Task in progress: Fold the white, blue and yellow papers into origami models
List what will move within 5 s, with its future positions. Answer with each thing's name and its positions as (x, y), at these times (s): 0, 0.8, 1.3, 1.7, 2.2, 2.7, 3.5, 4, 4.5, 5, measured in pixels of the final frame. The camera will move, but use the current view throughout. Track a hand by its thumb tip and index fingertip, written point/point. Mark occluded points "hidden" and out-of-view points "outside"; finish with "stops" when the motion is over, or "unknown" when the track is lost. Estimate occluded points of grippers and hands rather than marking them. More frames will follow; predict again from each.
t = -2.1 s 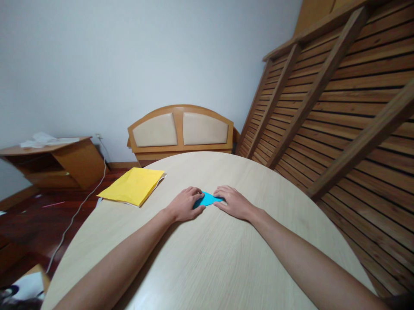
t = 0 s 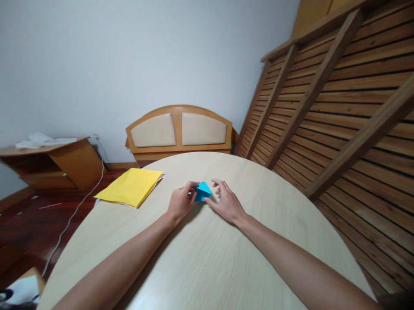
blue origami paper: (203, 191) (205, 188) (205, 188) (205, 194) (208, 202) (207, 200) (210, 195) (207, 193) stops
left hand: (195, 191)/(199, 186) (199, 189)/(198, 187) (199, 191)/(200, 190) (202, 189)/(201, 183) (207, 196)/(203, 198) (205, 191)/(200, 194) (207, 199)/(201, 203) (205, 194)/(203, 196) (204, 192)/(200, 193) (202, 192)/(199, 188)
right hand: (206, 199)/(211, 181) (214, 193)/(212, 180) (216, 193)/(209, 186) (211, 192)/(209, 191) (208, 194)/(207, 191) (205, 203)/(207, 184) (209, 194)/(211, 186) (209, 196)/(211, 185) (211, 194)/(214, 187) (212, 193)/(214, 188)

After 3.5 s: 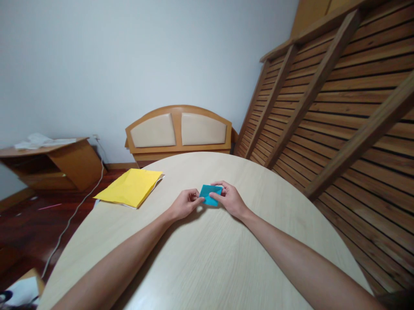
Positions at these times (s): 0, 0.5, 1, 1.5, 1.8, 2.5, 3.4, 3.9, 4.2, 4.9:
blue origami paper: (210, 195) (207, 193) (205, 194) (206, 193) (206, 193) (206, 191) (206, 190) (207, 191) (207, 190) (205, 187)
left hand: (207, 199)/(200, 203) (205, 194)/(202, 196) (204, 192)/(200, 193) (202, 192)/(199, 188) (201, 193)/(197, 192) (202, 190)/(201, 192) (202, 193)/(202, 186) (202, 192)/(203, 185) (202, 193)/(202, 186) (198, 190)/(200, 184)
right hand: (209, 194)/(210, 186) (209, 196)/(210, 185) (210, 194)/(214, 187) (212, 193)/(214, 188) (213, 193)/(214, 190) (213, 196)/(211, 196) (212, 193)/(211, 187) (212, 194)/(209, 186) (212, 195)/(209, 187) (214, 191)/(209, 181)

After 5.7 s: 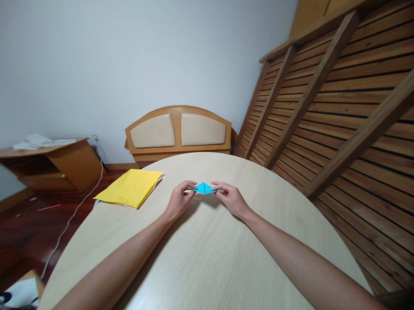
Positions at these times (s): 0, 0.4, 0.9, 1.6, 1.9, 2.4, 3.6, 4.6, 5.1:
blue origami paper: (204, 189) (204, 191) (206, 189) (206, 186) (206, 186) (206, 189) (207, 200) (213, 206) (212, 199)
left hand: (197, 190)/(198, 191) (195, 193)/(199, 190) (201, 196)/(202, 191) (200, 191)/(203, 187) (199, 190)/(202, 184) (200, 191)/(204, 188) (206, 195)/(202, 198) (212, 204)/(205, 209) (209, 196)/(204, 201)

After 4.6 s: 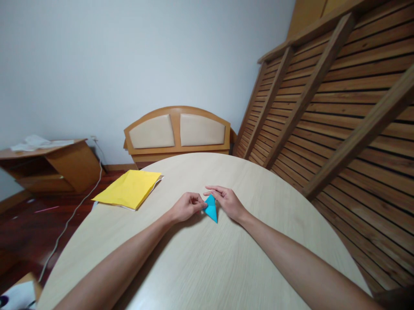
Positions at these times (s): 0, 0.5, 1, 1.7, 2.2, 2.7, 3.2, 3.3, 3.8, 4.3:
blue origami paper: (211, 207) (210, 200) (205, 192) (204, 190) (206, 194) stops
left hand: (210, 205)/(203, 209) (207, 197)/(202, 202) (204, 192)/(201, 196) (202, 190)/(200, 192) (203, 191)/(198, 195) (206, 199)/(207, 189) (209, 201)/(209, 188) (209, 201)/(209, 188) (204, 199)/(207, 187) (202, 197)/(206, 186)
right hand: (210, 191)/(205, 187) (208, 193)/(205, 191) (206, 197)/(203, 192) (205, 199)/(204, 193) (206, 195)/(206, 194) (205, 199)/(204, 185) (206, 200)/(205, 187) (206, 200)/(205, 187) (208, 198)/(204, 187) (211, 196)/(203, 188)

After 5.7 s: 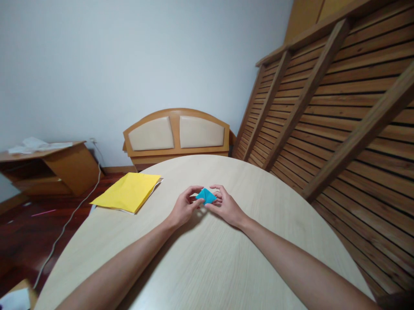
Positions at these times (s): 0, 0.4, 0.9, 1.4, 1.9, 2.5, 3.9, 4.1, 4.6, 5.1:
blue origami paper: (206, 196) (207, 198) (208, 204) (207, 205) (207, 204) (208, 205) (207, 197) (207, 198) (206, 201) (208, 197)
left hand: (206, 199)/(204, 190) (206, 196)/(205, 195) (207, 200)/(206, 201) (207, 200)/(207, 204) (205, 200)/(209, 201) (206, 202)/(207, 204) (199, 192)/(198, 195) (200, 193)/(198, 196) (201, 195)/(200, 197) (197, 191)/(196, 194)
right hand: (205, 206)/(209, 190) (205, 208)/(205, 194) (206, 209)/(207, 205) (207, 202)/(205, 204) (209, 199)/(207, 200) (210, 203)/(209, 205) (213, 200)/(212, 201) (213, 201)/(212, 202) (210, 204)/(210, 204) (213, 197)/(211, 198)

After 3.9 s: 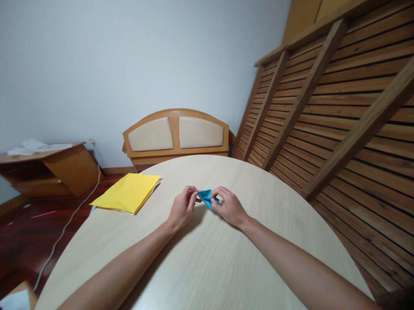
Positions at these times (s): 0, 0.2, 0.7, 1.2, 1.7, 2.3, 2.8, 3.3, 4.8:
blue origami paper: (207, 197) (206, 198) (206, 201) (208, 196) (211, 205) (205, 202) stops
left hand: (199, 192)/(198, 194) (199, 193)/(198, 196) (200, 195)/(199, 197) (197, 191)/(196, 194) (205, 213)/(210, 200) (204, 204)/(200, 203) (204, 202)/(200, 200) (204, 205)/(204, 206) (199, 206)/(201, 204)
right hand: (213, 199)/(211, 201) (212, 200)/(211, 202) (210, 203)/(209, 203) (212, 197)/(211, 198) (212, 199)/(210, 199) (209, 202)/(207, 203) (208, 205)/(207, 204) (207, 206)/(205, 205) (212, 205)/(209, 201)

